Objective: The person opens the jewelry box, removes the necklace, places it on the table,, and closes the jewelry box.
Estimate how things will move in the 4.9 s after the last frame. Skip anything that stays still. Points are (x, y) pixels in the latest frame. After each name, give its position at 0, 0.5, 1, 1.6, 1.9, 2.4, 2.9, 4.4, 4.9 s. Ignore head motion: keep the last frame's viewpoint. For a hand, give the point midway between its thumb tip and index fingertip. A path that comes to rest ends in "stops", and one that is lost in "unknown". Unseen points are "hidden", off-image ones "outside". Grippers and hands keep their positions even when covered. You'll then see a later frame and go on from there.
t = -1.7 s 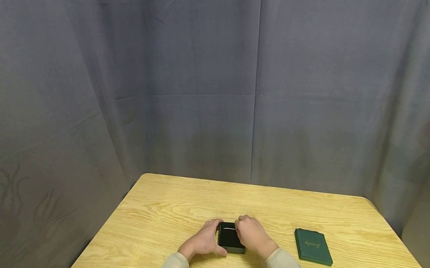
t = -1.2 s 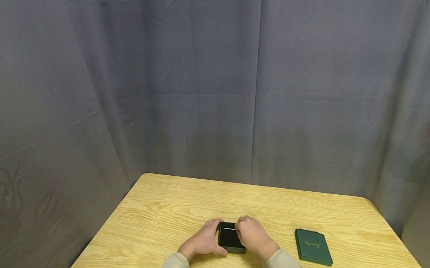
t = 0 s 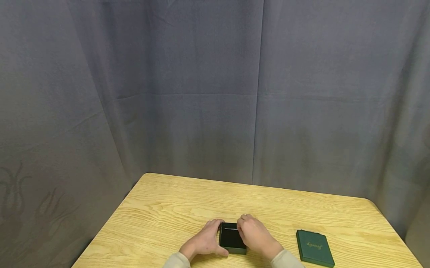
right hand: (239, 225) (237, 223) (238, 221) (238, 219) (238, 220) (238, 218) (238, 219) (239, 216) (240, 212)

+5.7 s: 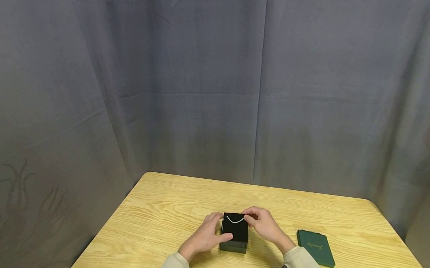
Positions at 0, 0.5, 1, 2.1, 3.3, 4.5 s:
thin silver chain necklace: (235, 222) (236, 222) (233, 221) (233, 222) (235, 217) (237, 213)

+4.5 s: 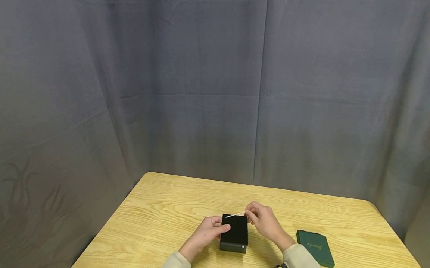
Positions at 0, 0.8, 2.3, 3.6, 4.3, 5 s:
thin silver chain necklace: (237, 214) (240, 210) (245, 206) (250, 204) (253, 203) (256, 203)
right hand: (245, 208) (247, 201) (254, 192) (265, 185) (271, 184) (278, 183)

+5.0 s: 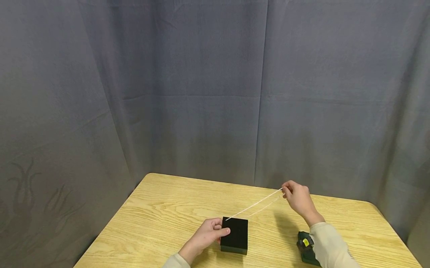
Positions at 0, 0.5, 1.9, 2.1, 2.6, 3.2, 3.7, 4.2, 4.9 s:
thin silver chain necklace: (257, 204) (258, 204) (261, 203) (262, 204) (262, 204) (299, 200) (310, 202) (308, 207) (303, 208)
black square jewelry box insert: (234, 233) (235, 234) (236, 241) (236, 242) (237, 245) (233, 241) (232, 239) (233, 234) (232, 231)
left hand: (225, 225) (225, 226) (230, 229) (227, 230) (231, 232) (222, 229) (221, 228) (222, 225) (222, 224)
right hand: (279, 184) (281, 183) (285, 180) (286, 179) (285, 179) (295, 187) (285, 201) (281, 206) (278, 211)

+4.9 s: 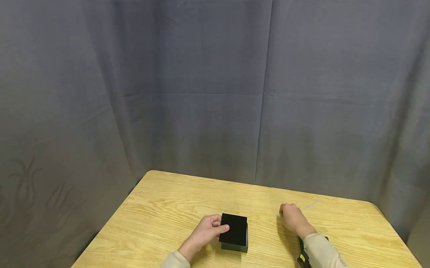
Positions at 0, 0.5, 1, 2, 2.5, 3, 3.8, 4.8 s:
thin silver chain necklace: (304, 208) (303, 208) (300, 210) (296, 211) (294, 212) stops
right hand: (279, 210) (276, 212) (272, 217) (269, 223) (268, 225) (260, 220) (250, 210) (243, 216)

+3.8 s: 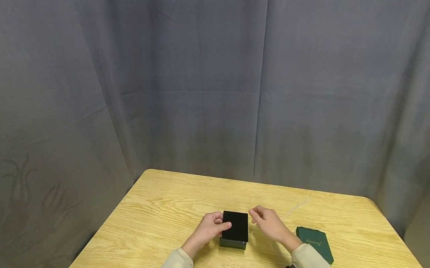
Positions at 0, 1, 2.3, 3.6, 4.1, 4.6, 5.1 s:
right hand: (248, 207) (241, 213) (244, 214) (245, 214) (242, 213) (241, 215) (242, 217)

